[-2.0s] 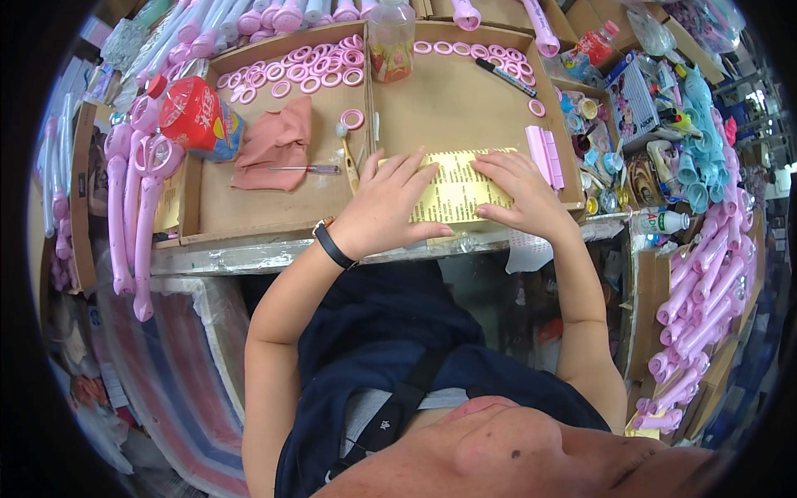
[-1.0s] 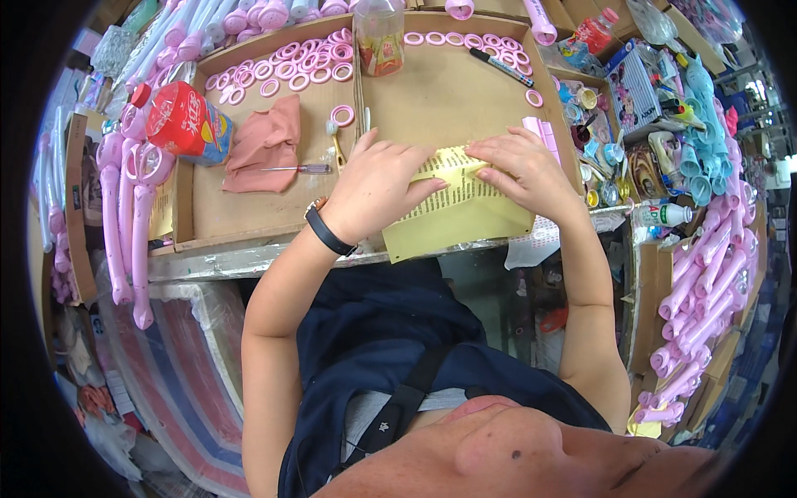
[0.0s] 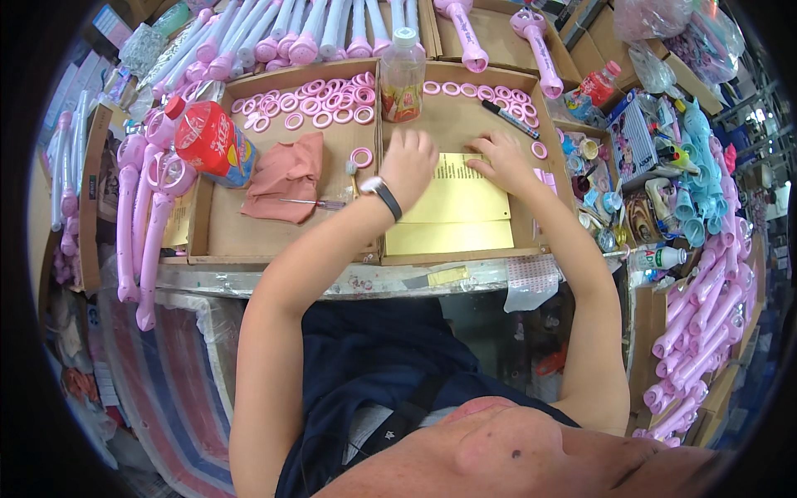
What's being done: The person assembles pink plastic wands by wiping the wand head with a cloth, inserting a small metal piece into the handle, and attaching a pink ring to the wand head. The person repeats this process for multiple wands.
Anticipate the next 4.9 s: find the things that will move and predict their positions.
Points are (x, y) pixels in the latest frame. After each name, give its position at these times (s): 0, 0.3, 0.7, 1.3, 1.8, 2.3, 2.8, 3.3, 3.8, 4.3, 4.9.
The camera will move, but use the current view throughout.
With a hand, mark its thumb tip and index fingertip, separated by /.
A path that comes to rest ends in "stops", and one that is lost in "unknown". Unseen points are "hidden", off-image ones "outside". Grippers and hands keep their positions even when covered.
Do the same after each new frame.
yellow sticker sheets: (452, 199) (454, 201) (458, 195) (471, 196) (431, 206) stops
clear bottle with yellow label: (402, 78) (402, 78) (402, 78) (505, 149) stops
pink wand with silver crown: hidden hidden hidden hidden (216, 407) (275, 359) (250, 376) (159, 407) (296, 239) (309, 275) (297, 254)
salmon cloth: (285, 178) (285, 178) (285, 178) (285, 178) (285, 178) (285, 178) (285, 178) (282, 191) (342, 75) (265, 254) (292, 316)
left hand: (422, 169)/(419, 158) (432, 195)/(415, 163) (448, 202)/(419, 158) (459, 202)/(432, 151) (180, 329)/(196, 317) (282, 399)/(279, 398) (261, 426)/(257, 420) (232, 442)/(216, 434) (333, 344)/(332, 321) (342, 333)/(338, 313) (315, 333)/(336, 329)
right hand: (474, 162)/(475, 146) (486, 180)/(481, 164) (407, 86)/(445, 50) (497, 141)/(528, 119) (511, 132)/(535, 121) (570, 145)/(616, 125) (318, 195)/(315, 187) (266, 170)/(273, 154) (381, 22)/(358, 22) (289, 223)/(307, 178) (287, 263)/(292, 254)

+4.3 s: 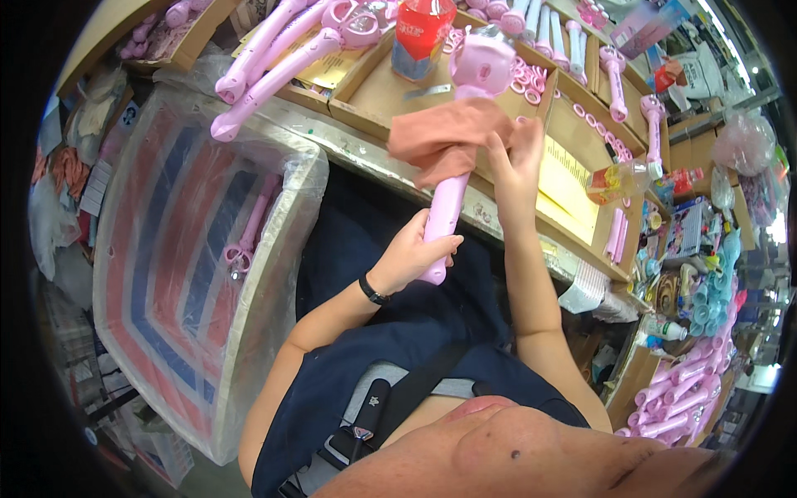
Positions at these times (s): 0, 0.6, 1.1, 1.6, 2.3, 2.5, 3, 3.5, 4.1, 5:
pink wand with silver crown: (453, 181) (473, 155) (500, 142) (345, 156) (332, 166) (328, 170) (309, 178) (393, 195) (386, 193) (405, 227)
salmon cloth: (448, 137) (433, 202) (436, 180) (432, 230) (428, 286) (420, 274) (462, 261) (447, 217) (409, 189) (441, 213)
left hand: (459, 243)/(453, 227) (440, 230)/(449, 239) (368, 214)/(394, 187) (395, 174)/(376, 144) (348, 167)/(344, 125) (314, 147)/(325, 129) (289, 135)/(296, 132) (405, 208)/(385, 159) (400, 240)/(386, 189) (428, 249)/(413, 186)
right hand: (489, 128)/(512, 109) (459, 156)/(457, 154) (466, 144)/(466, 136) (426, 236)/(439, 192) (424, 237)/(405, 261) (443, 233)/(417, 232) (456, 251)/(428, 243) (433, 162)/(472, 121) (454, 147)/(440, 129) (472, 167)/(453, 115)

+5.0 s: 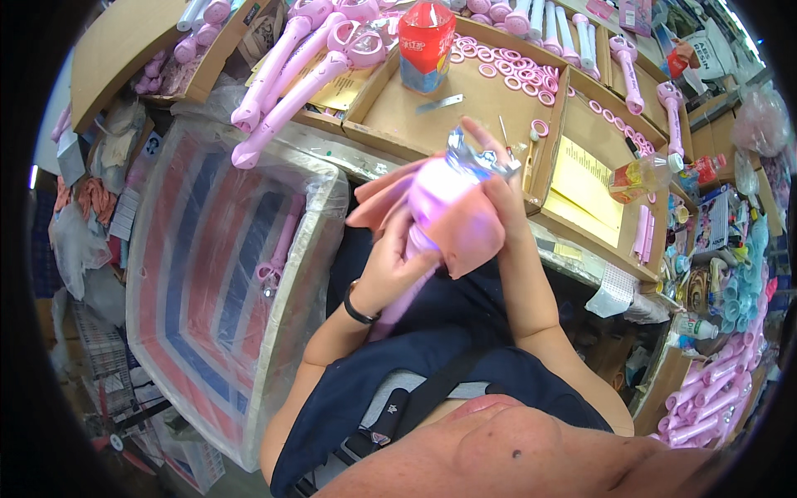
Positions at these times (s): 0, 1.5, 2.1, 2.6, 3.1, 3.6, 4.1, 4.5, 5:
pink wand with silver crown: (421, 243) (428, 247) (397, 241) (390, 211) (394, 219) (357, 208) (379, 217) (380, 228) (383, 230)
salmon cloth: (458, 227) (481, 246) (520, 129) (479, 121) stops
small screwdriver: (506, 142) (506, 142) hidden hidden hidden hidden hidden (508, 158) (539, 176)
left hand: (447, 263)/(430, 201) (450, 262)/(439, 225) (387, 226)/(411, 217) (368, 204)/(385, 171) (362, 217)/(394, 180) (306, 172)/(353, 160) (358, 159)/(401, 182) (367, 157)/(410, 177) (373, 165)/(425, 192)
right hand: (481, 180)/(463, 127) (500, 175)/(455, 157) (537, 93)/(551, 81) (418, 296)/(424, 255) (422, 305)/(428, 263) (495, 248)/(497, 232) (514, 148)/(523, 144) (505, 164)/(513, 139) (576, 182)/(575, 167)

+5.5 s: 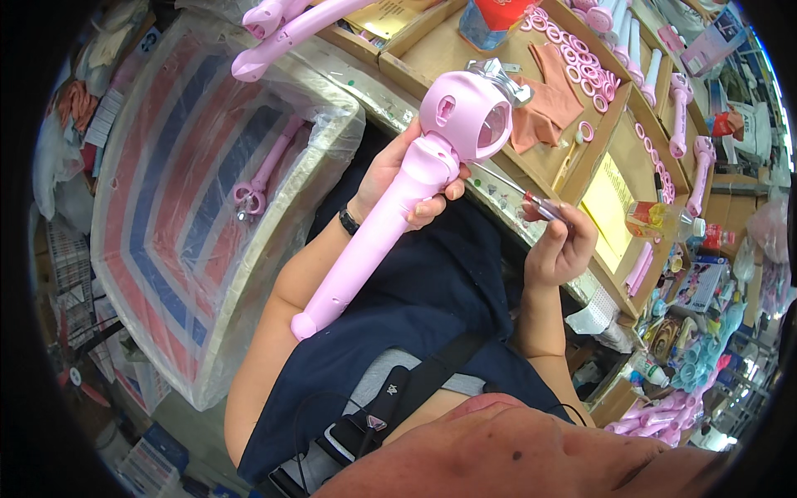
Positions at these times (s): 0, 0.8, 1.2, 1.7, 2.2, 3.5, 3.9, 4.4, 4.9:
pink wand with silver crown: (401, 197) (405, 198) (405, 196) (411, 192) (407, 176) (394, 165) (398, 176) (378, 183) (398, 178)
small screwdriver: (523, 195) (508, 192) (507, 195) (506, 191) (494, 204) hidden (437, 214) (437, 216) (435, 186)
left hand: (408, 118)/(469, 169) (409, 116)/(461, 165) (409, 112)/(461, 158) (408, 125)/(440, 141) (437, 160)/(410, 107) (329, 120)/(378, 84) (378, 124)/(385, 98) (282, 140)/(373, 97) (356, 128)/(305, 89)
right hand: (548, 222)/(559, 206) (520, 198)/(518, 201) (513, 200)/(514, 197) (504, 203)/(514, 196) (492, 216)/(500, 206) (413, 260)/(425, 204) (421, 263)/(434, 220) (419, 266)/(430, 217) (410, 243)/(428, 185)

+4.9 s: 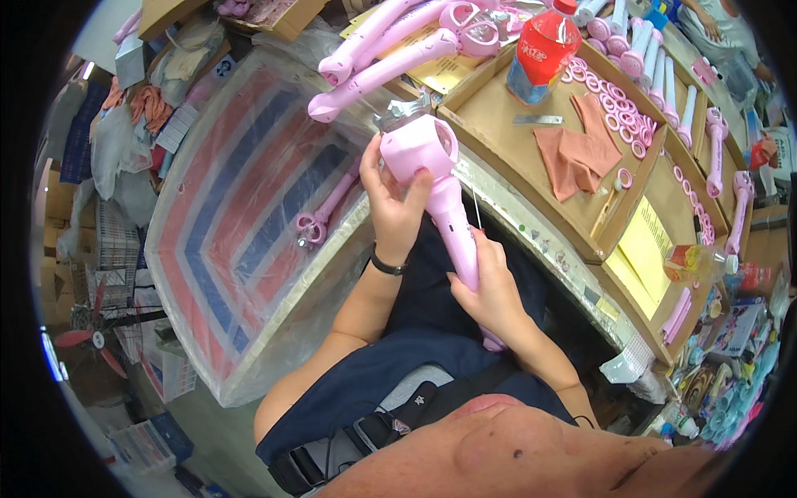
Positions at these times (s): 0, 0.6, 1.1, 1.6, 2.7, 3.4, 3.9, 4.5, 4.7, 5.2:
pink wand with silver crown: (450, 218) (453, 223) (425, 217) (449, 220) (458, 218) (451, 214) (453, 215) (431, 234) stops
small screwdriver: (481, 227) (475, 233) (527, 220) (559, 166) stops
left hand: (415, 172)/(373, 134) (392, 177)/(369, 136) (352, 204)/(419, 135) (400, 201)/(446, 151) (416, 184)/(467, 168) (394, 176)/(457, 146) (460, 217)/(465, 184) (355, 203)/(409, 155) (355, 206)/(405, 159) (365, 203)/(410, 159)
right hand: (457, 278)/(476, 227) (451, 288)/(471, 233) (513, 239)/(522, 209) (442, 276)/(462, 243) (461, 280)/(477, 257) (454, 290)/(468, 265) (456, 290)/(472, 265) (643, 206)/(649, 199) (633, 207)/(646, 203) (637, 211)/(646, 202)

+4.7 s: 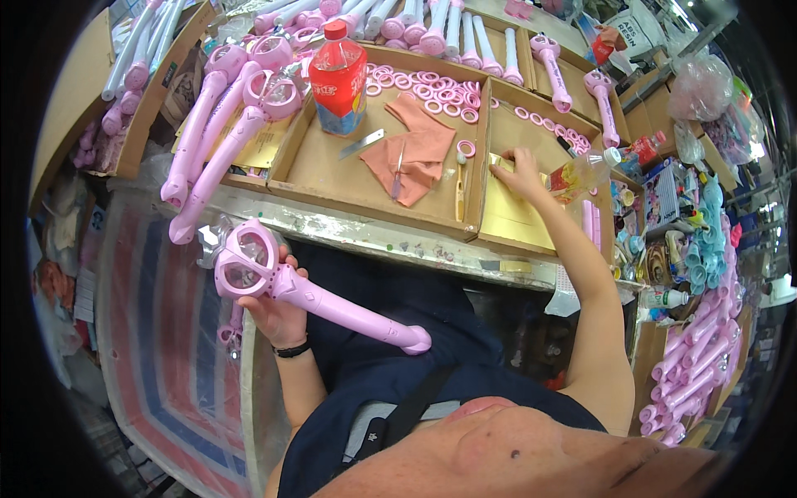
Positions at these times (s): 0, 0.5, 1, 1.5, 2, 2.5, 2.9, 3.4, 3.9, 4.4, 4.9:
left hand: (238, 307)/(261, 244) (245, 300)/(265, 242) stops
right hand: (492, 167)/(504, 155) (498, 168)/(502, 155) (500, 166)/(503, 156) (501, 169)/(502, 155) (502, 164)/(500, 152) (500, 166)/(496, 157) (497, 163)/(496, 158) (500, 165)/(494, 154) (502, 167)/(497, 163) (502, 167)/(495, 152) (515, 172)/(507, 171)

